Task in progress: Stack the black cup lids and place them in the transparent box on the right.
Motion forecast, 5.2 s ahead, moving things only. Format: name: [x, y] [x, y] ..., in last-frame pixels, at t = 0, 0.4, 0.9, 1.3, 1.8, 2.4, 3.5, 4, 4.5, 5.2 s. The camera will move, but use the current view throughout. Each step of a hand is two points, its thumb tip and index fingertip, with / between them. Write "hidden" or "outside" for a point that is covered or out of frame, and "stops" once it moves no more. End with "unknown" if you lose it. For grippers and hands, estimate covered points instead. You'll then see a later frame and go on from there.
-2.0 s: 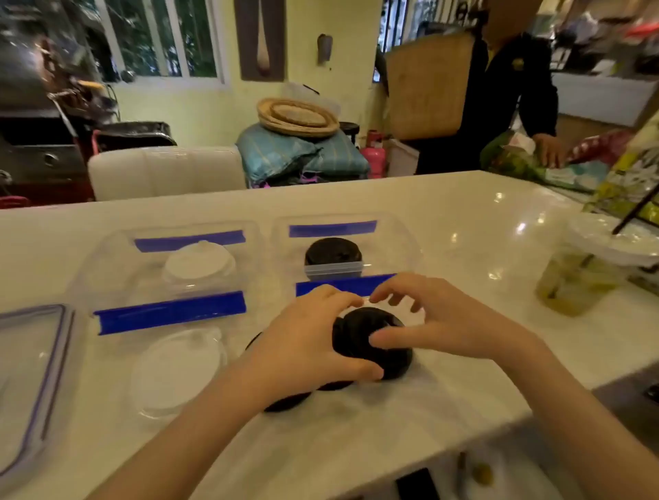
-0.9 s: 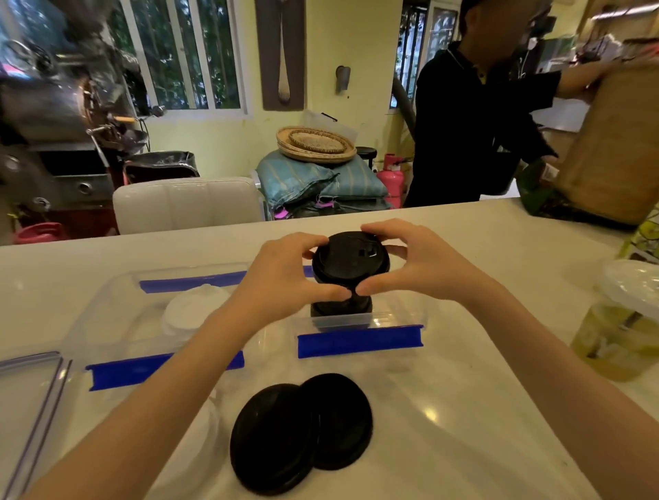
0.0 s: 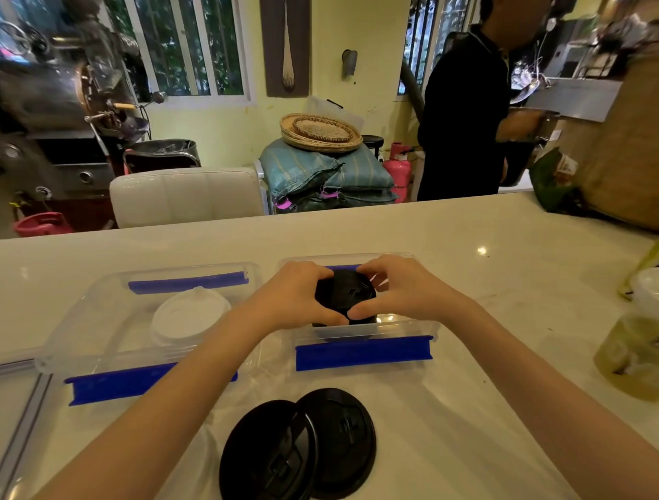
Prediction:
black cup lid: [268, 455] [268, 455] [268, 455] [276, 444] [291, 395] [345, 271] [344, 299] stops
black cup lid: [337, 441] [337, 441] [337, 441] [337, 441] [337, 441] [337, 441] [337, 441] [337, 441] [337, 418] [356, 255]
left hand: [351, 316]/[347, 279] [347, 321]/[349, 289] [352, 325]/[355, 296] outside/[296, 404] [295, 499]/[304, 368] [354, 301]/[338, 243] [345, 303]/[341, 277] [347, 450]/[330, 359] [348, 469]/[335, 377] [349, 278]/[338, 225]
right hand: [345, 309]/[345, 279] [349, 319]/[351, 282] [368, 299]/[362, 269] outside/[277, 404] [291, 467]/[277, 361] [357, 296]/[354, 238] [356, 304]/[351, 259] [342, 452]/[325, 379] [346, 468]/[329, 361] [352, 275]/[366, 219]

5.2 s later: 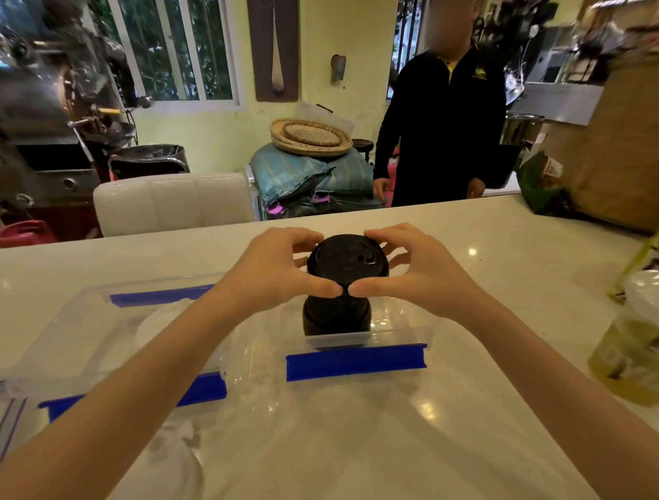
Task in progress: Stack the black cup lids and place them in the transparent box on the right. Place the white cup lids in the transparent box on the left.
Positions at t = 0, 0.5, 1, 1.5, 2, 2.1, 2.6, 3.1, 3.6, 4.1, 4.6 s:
black cup lid: [348, 264] [337, 297] [340, 304] [326, 307] stops
white cup lids: [160, 470] [160, 470] [160, 470] [160, 470] [160, 470] [160, 470] [148, 475] [118, 343] [178, 305] [180, 319] [183, 315]
left hand: [342, 288]/[330, 233] [328, 321]/[331, 284] [336, 327]/[336, 297] [253, 322]/[260, 282] outside/[85, 471] outside/[98, 466] outside/[109, 428] [82, 433]/[72, 286] [163, 343]/[156, 269] [169, 347]/[163, 282] [159, 313]/[161, 310]
right hand: [344, 285]/[358, 226] [341, 312]/[339, 274] [346, 319]/[345, 274] [286, 307]/[269, 242] outside/[115, 451] outside/[114, 453] outside/[102, 450] [88, 423]/[97, 287] [164, 342]/[170, 261] [176, 355]/[170, 279] [183, 316]/[191, 284]

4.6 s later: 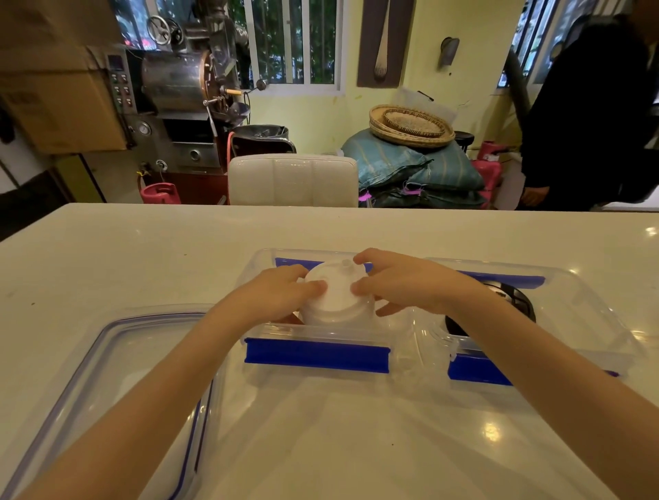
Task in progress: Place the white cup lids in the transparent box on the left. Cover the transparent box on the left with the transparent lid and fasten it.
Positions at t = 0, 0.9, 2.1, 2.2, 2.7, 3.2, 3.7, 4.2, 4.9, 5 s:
black cup lid: [500, 303] [500, 303] [501, 305] [500, 306] [500, 312] [500, 314] [485, 318] stops
transparent box lid with blue rim: [113, 397] [113, 397] [113, 397] [113, 397] [113, 397] [113, 397] [113, 397] [139, 403] [111, 364] [110, 331]
left hand: [330, 282]/[321, 279] [333, 276]/[322, 270] [513, 329]/[484, 297] [508, 336]/[484, 306] [509, 342]/[486, 303] [506, 337]/[483, 289] [301, 301]/[292, 252] [60, 400]/[31, 373] outside outside
right hand: [349, 289]/[348, 260] [346, 278]/[348, 264] [505, 295]/[504, 287] [499, 298]/[497, 294] [503, 303]/[495, 306] [496, 284]/[492, 292] [330, 248]/[319, 234] [182, 375]/[211, 378] [185, 351]/[194, 366] [185, 312]/[192, 328]

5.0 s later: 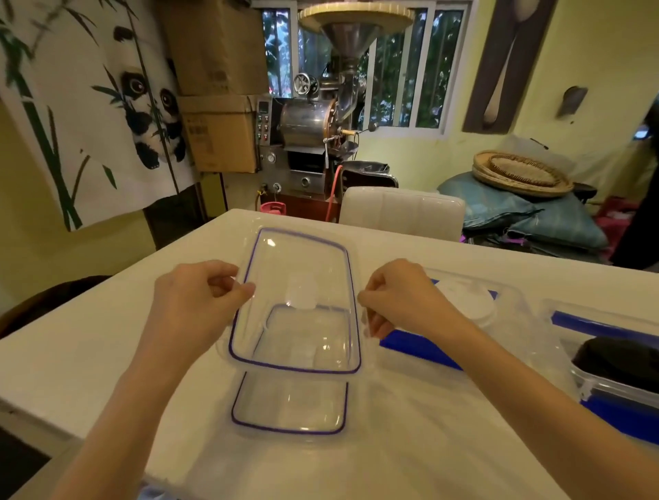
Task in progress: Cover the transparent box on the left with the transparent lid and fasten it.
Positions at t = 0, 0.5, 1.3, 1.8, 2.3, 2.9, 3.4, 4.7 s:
transparent box lid with blue rim: [298, 299] [434, 236] [449, 289] [438, 298] [435, 301] [431, 304] [435, 302] [441, 301]
left hand: [254, 273]/[240, 252] [395, 243]/[387, 230] [409, 253]/[402, 239] [398, 266]/[394, 256] [392, 268]/[386, 258] [385, 275]/[375, 264] [408, 283]/[413, 275] [434, 333]/[429, 292]
right hand: [357, 295]/[359, 308] [505, 207]/[486, 203] [488, 325]/[470, 303] [489, 314]/[476, 294] [489, 311]/[496, 285] [481, 308]/[485, 281] [480, 308]/[466, 295] [480, 349]/[464, 302]

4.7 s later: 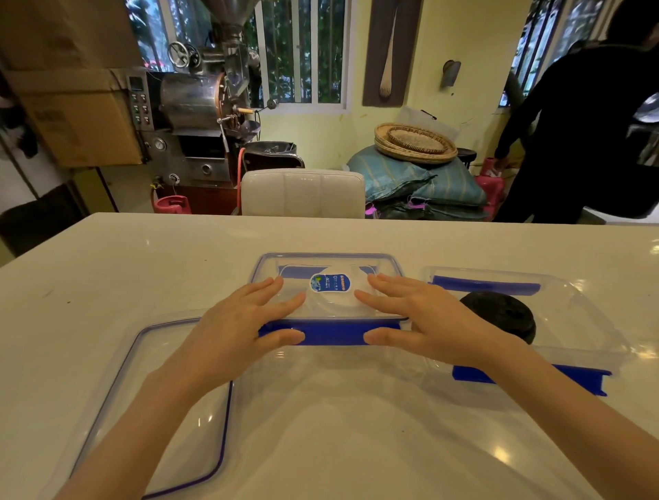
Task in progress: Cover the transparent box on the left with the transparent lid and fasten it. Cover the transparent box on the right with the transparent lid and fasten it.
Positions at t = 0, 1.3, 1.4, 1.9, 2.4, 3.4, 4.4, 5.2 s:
transparent box lid with blue rim: [160, 402] [160, 402] [160, 402] [160, 402] [160, 402] [163, 408] [421, 230] [520, 302]
left hand: [311, 331]/[310, 283] [309, 256]/[301, 267] [309, 255]/[301, 266] [307, 254]/[298, 242] [305, 251]/[302, 248] [100, 406]/[98, 412] [444, 292]/[432, 261] [538, 353]/[541, 312]
right hand: [362, 336]/[347, 287] [351, 257]/[354, 268] [352, 258]/[356, 272] [352, 255]/[348, 255] [353, 254]/[346, 254] [207, 306]/[204, 304] [517, 169]/[485, 181] [583, 289]/[579, 280]

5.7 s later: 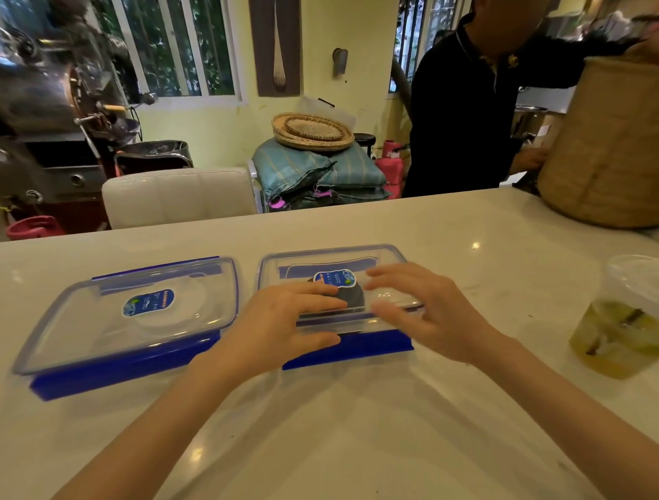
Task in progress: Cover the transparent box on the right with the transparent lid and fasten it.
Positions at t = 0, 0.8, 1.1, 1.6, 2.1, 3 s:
left hand: [344, 335]/[354, 292] [341, 340]/[354, 293] [338, 334]/[353, 294] [328, 254]/[337, 245] [318, 250]/[312, 269] [318, 248]/[317, 248]
right hand: [368, 305]/[360, 283] [369, 334]/[354, 298] [370, 328]/[357, 297] [355, 243]/[345, 239] [339, 244]/[337, 252] [338, 244]/[337, 250]

